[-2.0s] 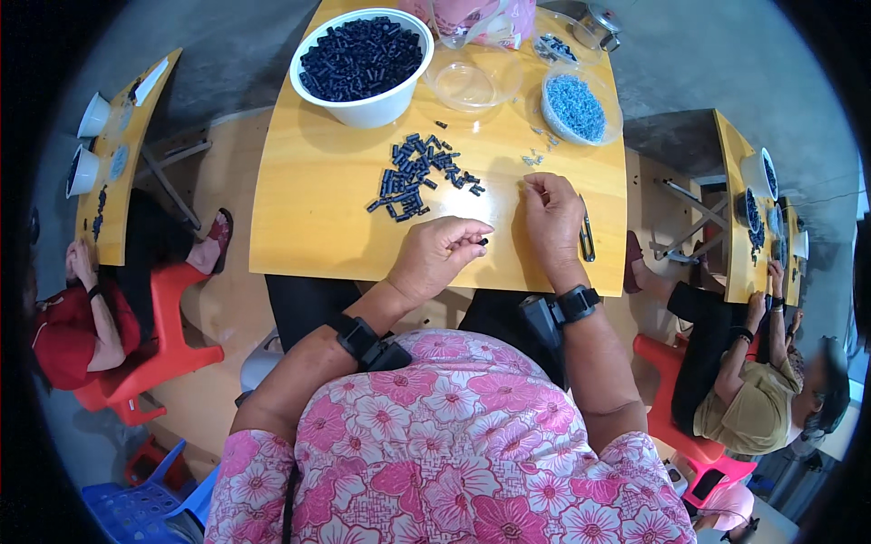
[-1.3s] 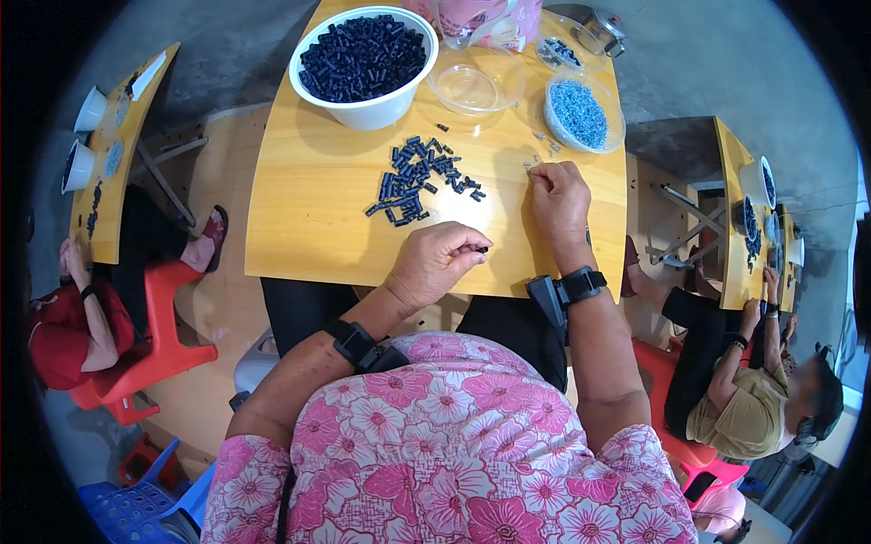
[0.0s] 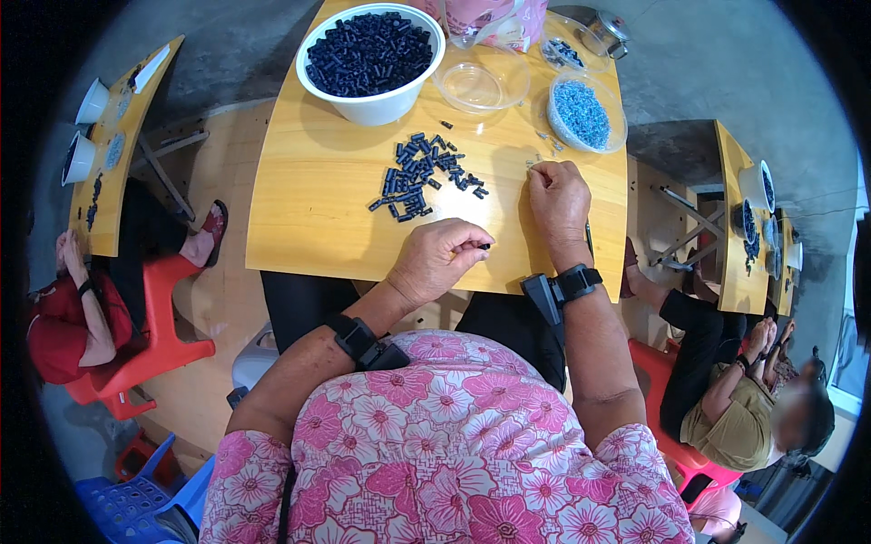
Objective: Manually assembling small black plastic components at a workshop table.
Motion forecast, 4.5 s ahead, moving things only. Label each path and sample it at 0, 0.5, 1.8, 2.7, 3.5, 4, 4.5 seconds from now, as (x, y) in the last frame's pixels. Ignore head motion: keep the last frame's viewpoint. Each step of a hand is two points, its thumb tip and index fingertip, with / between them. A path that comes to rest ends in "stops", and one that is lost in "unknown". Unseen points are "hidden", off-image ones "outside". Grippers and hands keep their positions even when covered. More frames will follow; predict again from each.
right hand: (541, 172)/(539, 178) (531, 182)/(533, 185) (508, 235)/(509, 228) (503, 244)/(501, 234) (485, 243)/(490, 230) (496, 222)/(497, 211) (484, 197)/(483, 192)

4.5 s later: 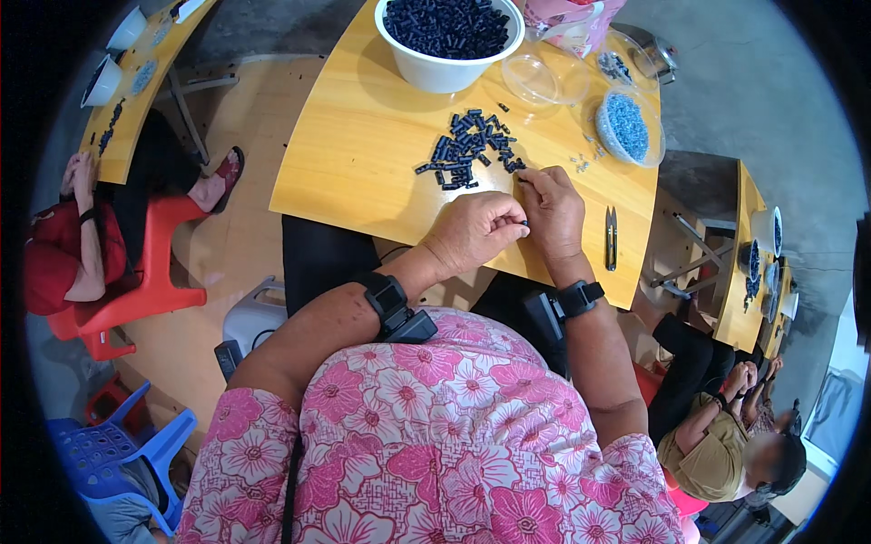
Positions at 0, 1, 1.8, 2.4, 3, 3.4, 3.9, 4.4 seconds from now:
small black plastic shell: (519, 177) hidden (531, 216) (527, 217) (523, 219) (523, 215) (530, 240) hidden
left hand: (519, 229)/(514, 223) (517, 224)/(513, 216) (514, 226)/(512, 219) (510, 224)/(511, 217) (513, 222)/(513, 222) (510, 217)/(512, 215) (520, 239)/(520, 234) (519, 249)/(519, 241)
right hand: (524, 184)/(524, 179) (527, 216)/(529, 209) (536, 217)/(528, 207) (530, 217)/(524, 209) (527, 221)/(522, 211) (532, 224)/(522, 207) (544, 216)/(531, 207) (521, 176)/(514, 168)

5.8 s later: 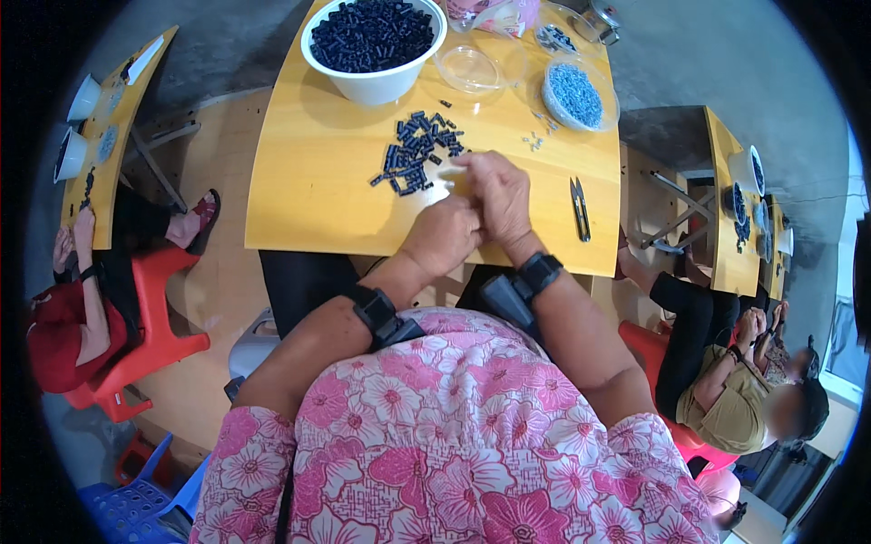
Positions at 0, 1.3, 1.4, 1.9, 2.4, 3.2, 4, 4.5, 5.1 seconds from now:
small black plastic shell: hidden (582, 252) (610, 274) hidden hidden hidden hidden hidden hidden
small black plastic shell: hidden (582, 252) (610, 274) hidden hidden hidden hidden hidden hidden
small black plastic shell: hidden hidden hidden hidden hidden hidden (497, 178) (498, 206) (478, 209)
left hand: (491, 232)/(486, 223) (479, 226)/(481, 223) (478, 225)/(479, 221) (477, 242)/(479, 240) (479, 253)/(474, 248) (482, 254)/(476, 254) (477, 246)/(479, 241) (470, 211)/(474, 200) (473, 216)/(477, 205)
right hand: (474, 166)/(461, 166) (576, 259)/(588, 242) (603, 278)/(616, 265) (592, 258)/(594, 246) (458, 189)/(449, 182) (445, 188)/(434, 179) (500, 186)/(494, 173) (501, 213)/(492, 201) (485, 213)/(475, 208)

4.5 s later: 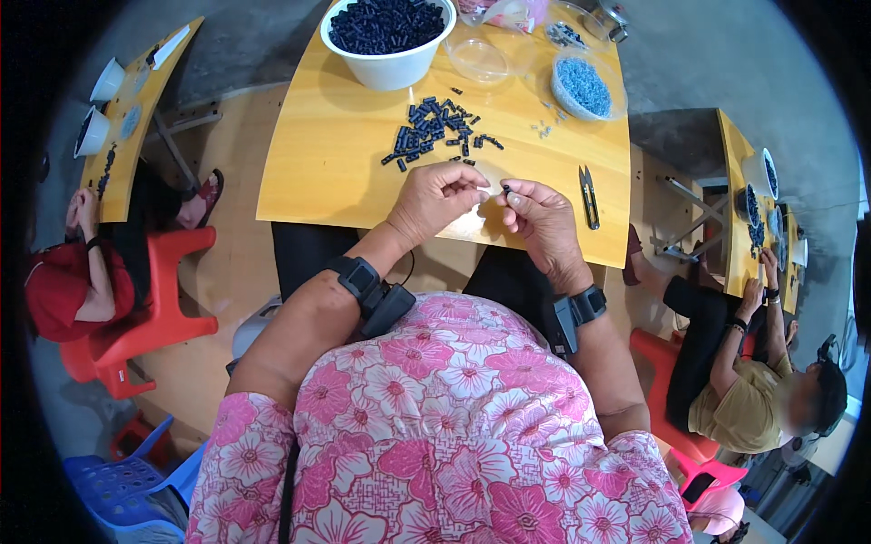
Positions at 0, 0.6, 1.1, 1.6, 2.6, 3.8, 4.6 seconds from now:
small black plastic shell: (506, 189) (487, 193) (484, 199) (485, 205) (486, 207) (486, 198) (487, 198)
left hand: (479, 193)/(483, 183) (482, 199)/(486, 188) (480, 205)/(478, 197) (483, 212)/(483, 201) (485, 212)/(482, 203) (486, 204)/(483, 196) (485, 205)/(482, 196)
right hand: (510, 196)/(501, 185) (495, 198)/(484, 192) (494, 200)/(487, 196) (551, 153)/(552, 150) (550, 142)/(548, 144) (535, 168)/(539, 164) (531, 166)/(530, 162)

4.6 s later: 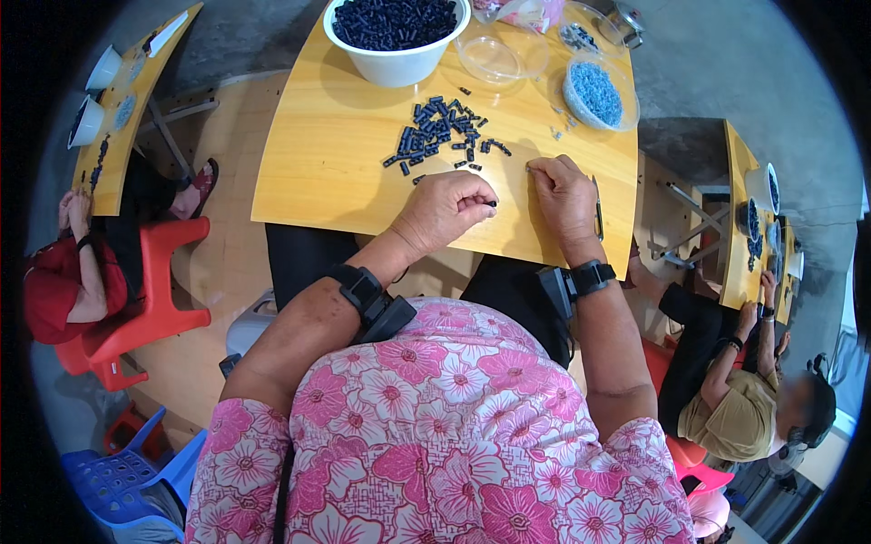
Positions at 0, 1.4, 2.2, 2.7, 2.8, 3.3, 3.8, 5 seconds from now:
small black plastic shell: (491, 204) (492, 198) (493, 194) (491, 193) (491, 193) (490, 191) (494, 191) (498, 231)
tiny light blue plastic insert: (528, 169) hidden (497, 194) hidden hidden hidden hidden (500, 232)
left hand: (489, 211)/(486, 202) (491, 205)/(486, 198) (488, 201)/(487, 195) (488, 201)/(486, 193) (487, 200)/(486, 192) (485, 196)/(486, 191) (487, 198)/(490, 192) (494, 238)/(488, 231)
right hand: (537, 172)/(536, 167) (507, 206)/(508, 200) (506, 198)/(500, 194) (502, 206)/(497, 191) (500, 205)/(495, 190) (491, 208)/(496, 190) (488, 205)/(498, 185) (489, 157)/(487, 150)

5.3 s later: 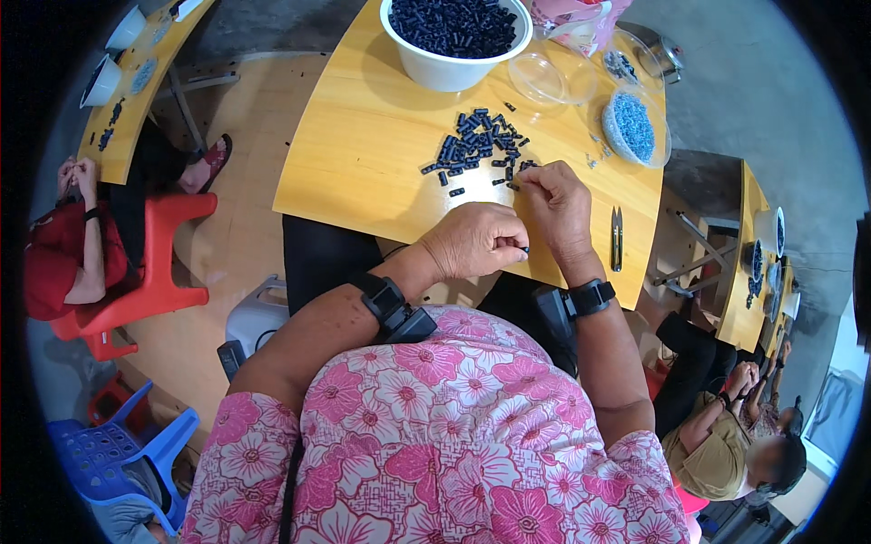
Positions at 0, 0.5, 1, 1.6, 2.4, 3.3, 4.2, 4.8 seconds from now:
small black plastic shell: (524, 249) (525, 242) (521, 223) (520, 223) (521, 221) (520, 221) (518, 218) (522, 237)
small black plastic shell: (513, 186) (522, 196) (530, 217) (527, 214) (522, 208) (530, 215) (522, 219) (522, 237)
tiny light blue plastic insert: (525, 250) (526, 243) (522, 224) (520, 224) (521, 222) hidden hidden hidden
left hand: (518, 255)/(515, 247) (518, 247)/(515, 241) (519, 229)/(513, 222) (510, 228)/(512, 223) (515, 225)/(513, 220) (514, 227)/(510, 221) (509, 221)/(509, 217) (518, 243)/(514, 233)
right hand: (526, 185)/(524, 182) (521, 205)/(526, 195) (526, 220)/(532, 213) (527, 220)/(525, 215) (526, 213)/(519, 208) (533, 219)/(530, 213) (528, 229)/(525, 216) (538, 222)/(533, 219)

